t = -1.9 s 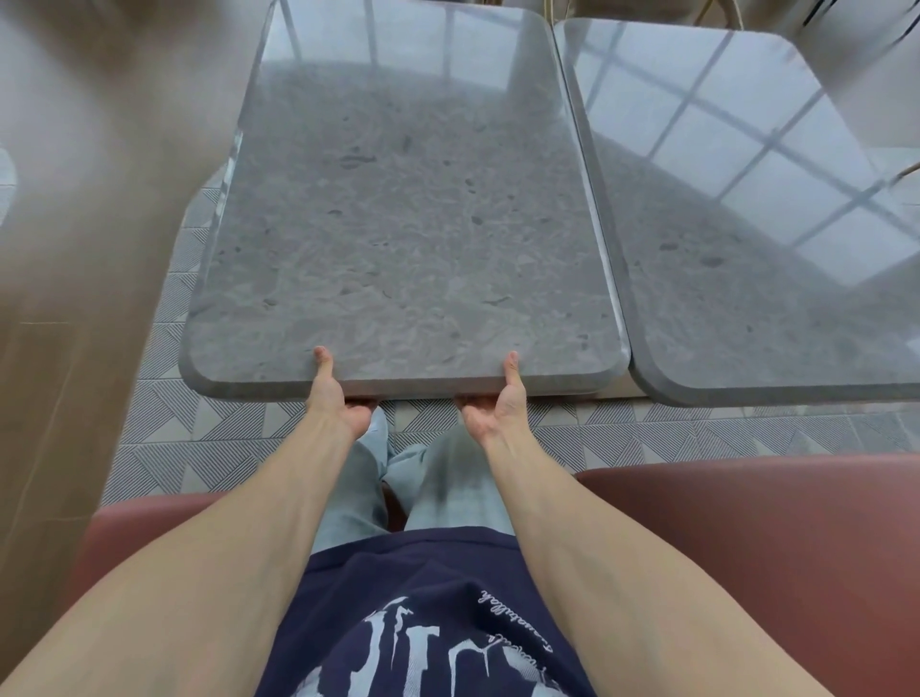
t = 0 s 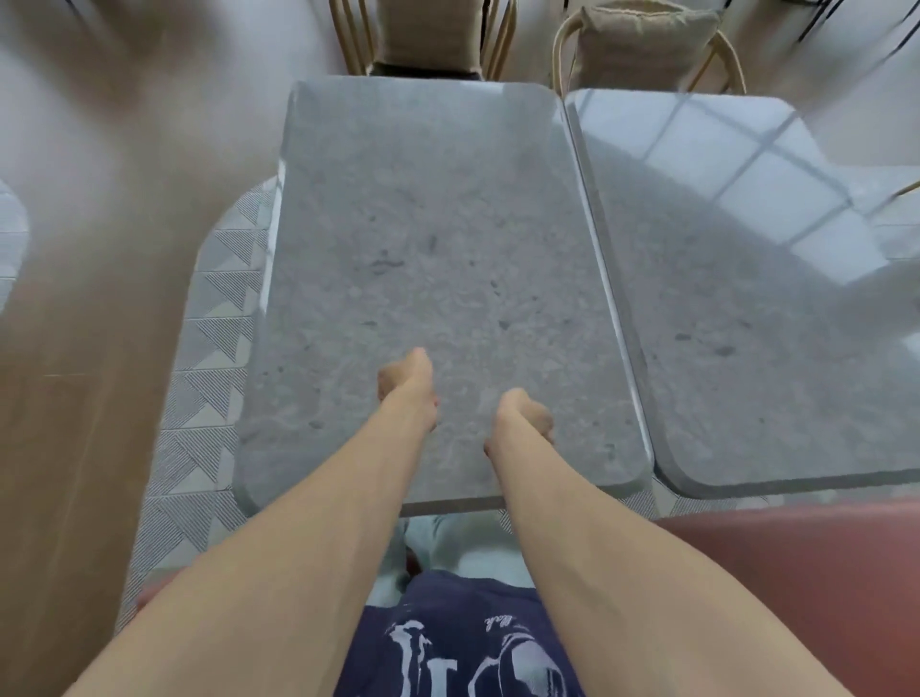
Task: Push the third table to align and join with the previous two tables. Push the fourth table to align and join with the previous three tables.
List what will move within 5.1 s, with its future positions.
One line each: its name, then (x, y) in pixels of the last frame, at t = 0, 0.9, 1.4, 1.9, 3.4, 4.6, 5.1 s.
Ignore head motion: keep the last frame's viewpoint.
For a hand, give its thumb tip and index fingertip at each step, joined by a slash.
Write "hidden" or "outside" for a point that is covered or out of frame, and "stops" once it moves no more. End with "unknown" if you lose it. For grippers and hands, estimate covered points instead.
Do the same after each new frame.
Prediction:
left hand: (422, 358)/(431, 364) (71, 37)/(108, 43) outside outside outside outside outside
right hand: (511, 399)/(511, 413) (233, 36)/(200, 35) outside outside outside outside unknown

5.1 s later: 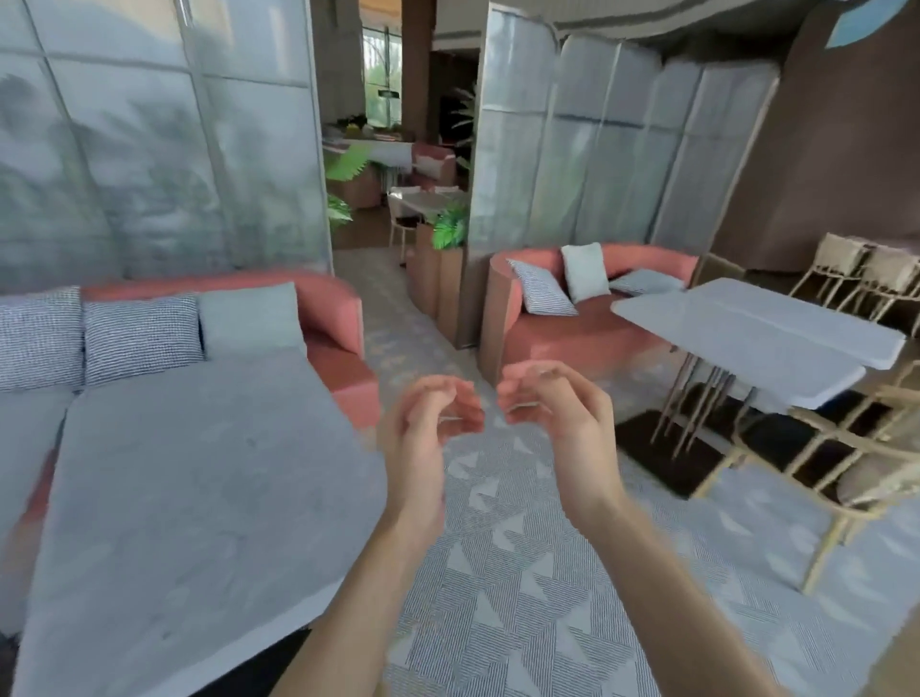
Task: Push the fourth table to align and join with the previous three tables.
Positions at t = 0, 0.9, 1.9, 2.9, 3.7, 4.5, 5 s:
gray marble table: (201, 496) (201, 496) (225, 470) (201, 505) stops
left hand: (450, 394)/(468, 397) (345, 377)/(350, 369) (379, 515)/(364, 536) (351, 565)/(332, 585) (337, 584)/(320, 602) (337, 582)/(321, 607) (307, 443)/(293, 458)
right hand: (523, 379)/(500, 386) (358, 342)/(343, 355) (378, 511)/(353, 518) (354, 553)/(332, 558) (343, 569)/(322, 573) (342, 566)/(316, 573) (347, 382)/(331, 378)

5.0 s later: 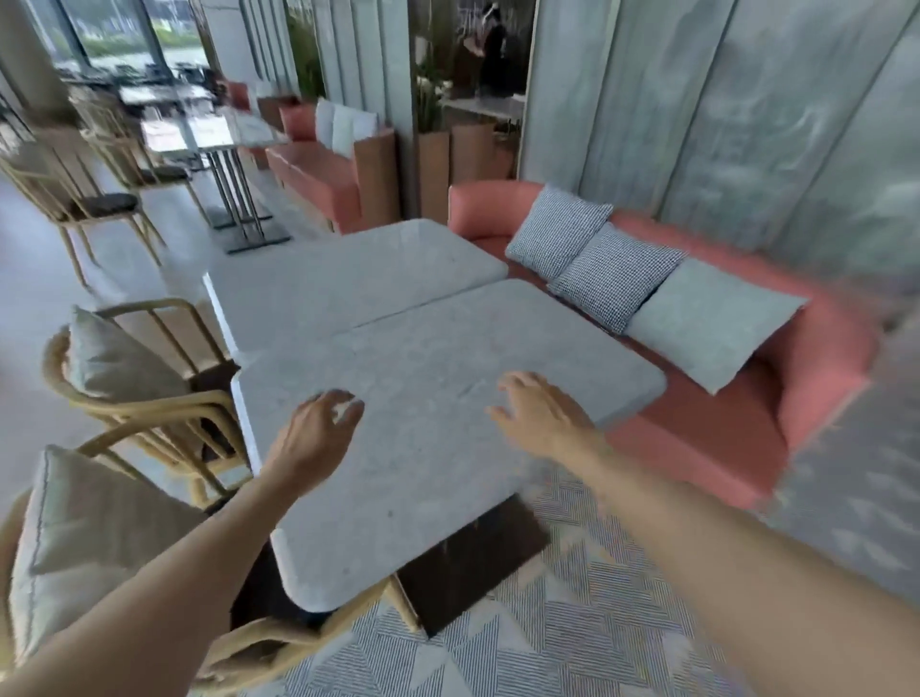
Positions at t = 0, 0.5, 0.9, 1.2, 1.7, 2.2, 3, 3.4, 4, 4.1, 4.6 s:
left hand: (355, 408)/(352, 409) (512, 195)/(514, 207) (585, 124)/(583, 130) (558, 115)/(559, 116) (500, 156)/(494, 162) (533, 197)/(515, 203) (511, 250)/(494, 263) (541, 343)/(533, 338) (583, 348)/(581, 341) (592, 345)/(590, 335) (611, 342)/(601, 341)
right hand: (489, 408)/(502, 390) (717, 143)/(697, 165) (664, 91)/(639, 105) (610, 104)/(592, 113) (516, 134)/(512, 137) (517, 162)/(509, 174) (463, 213)/(459, 229) (464, 282)/(466, 292) (528, 306)/(534, 311) (536, 302)/(543, 306) (543, 299)/(553, 309)

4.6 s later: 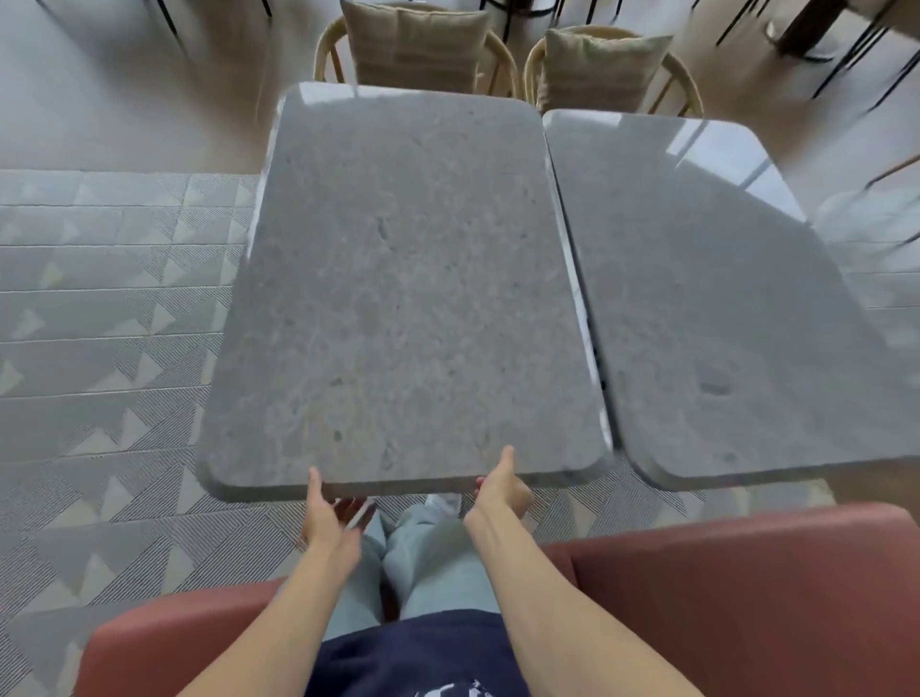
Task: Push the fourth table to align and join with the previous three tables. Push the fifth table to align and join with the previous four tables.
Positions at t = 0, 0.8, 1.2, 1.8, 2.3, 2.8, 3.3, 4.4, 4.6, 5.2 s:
gray marble table: (410, 266) (411, 268) (412, 275) (414, 278) (417, 284) stops
left hand: (325, 462)/(353, 471) (335, 444)/(360, 456) (345, 454)/(372, 465) (348, 459)/(375, 468) (353, 465)/(380, 474) (357, 467)/(384, 475) (355, 470)/(386, 475) (349, 399)/(364, 414) (388, 319)/(398, 329) (334, 219)/(350, 234)
right hand: (507, 449)/(490, 475) (505, 441)/(483, 453) (514, 448)/(492, 461) (520, 455)/(496, 465) (524, 460)/(500, 468) (530, 463)/(504, 469) (529, 465)/(503, 470) (530, 434)/(524, 456) (508, 341)/(496, 352) (476, 297)/(457, 303)

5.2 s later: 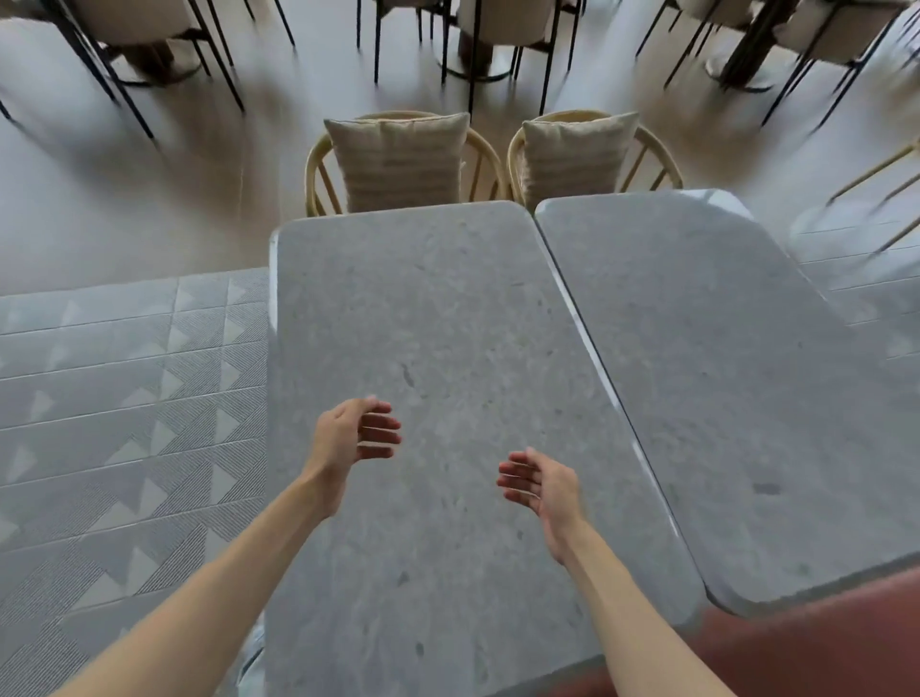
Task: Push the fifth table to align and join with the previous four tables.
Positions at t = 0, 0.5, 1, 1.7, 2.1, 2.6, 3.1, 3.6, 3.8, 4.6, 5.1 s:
left hand: (373, 403)/(391, 415) (10, 240)/(74, 245) outside unknown
right hand: (525, 454)/(507, 463) (162, 253)/(147, 257) outside unknown

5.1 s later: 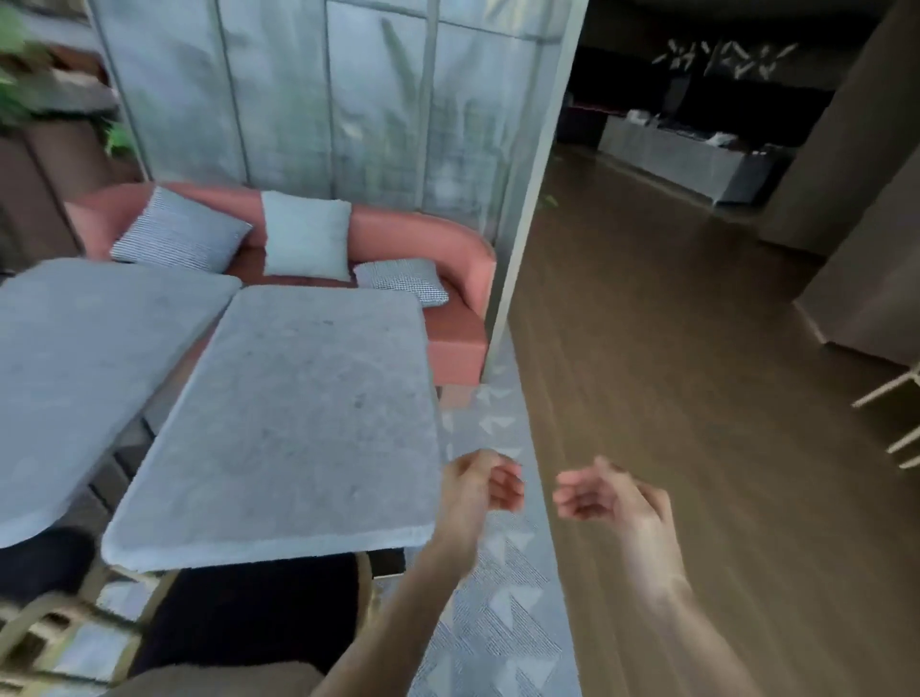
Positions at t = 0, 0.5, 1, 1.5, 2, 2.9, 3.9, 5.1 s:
gray marble table: (302, 405) (302, 405) (302, 405) (326, 391) (329, 399) (326, 402) (335, 404) (390, 317)
left hand: (506, 464)/(523, 476) (450, 431)/(462, 425) (421, 475)/(413, 483) (425, 472)/(398, 495) (422, 479)/(394, 497) (399, 487)/(369, 506) (380, 496)/(349, 512) (409, 342)/(405, 338)
right hand: (596, 457)/(559, 481) (505, 383)/(500, 401) (457, 402)/(453, 411) (420, 461)/(399, 456) (421, 463)/(400, 458) (399, 473)/(379, 467) (384, 478)/(365, 472) (396, 338)/(396, 347)

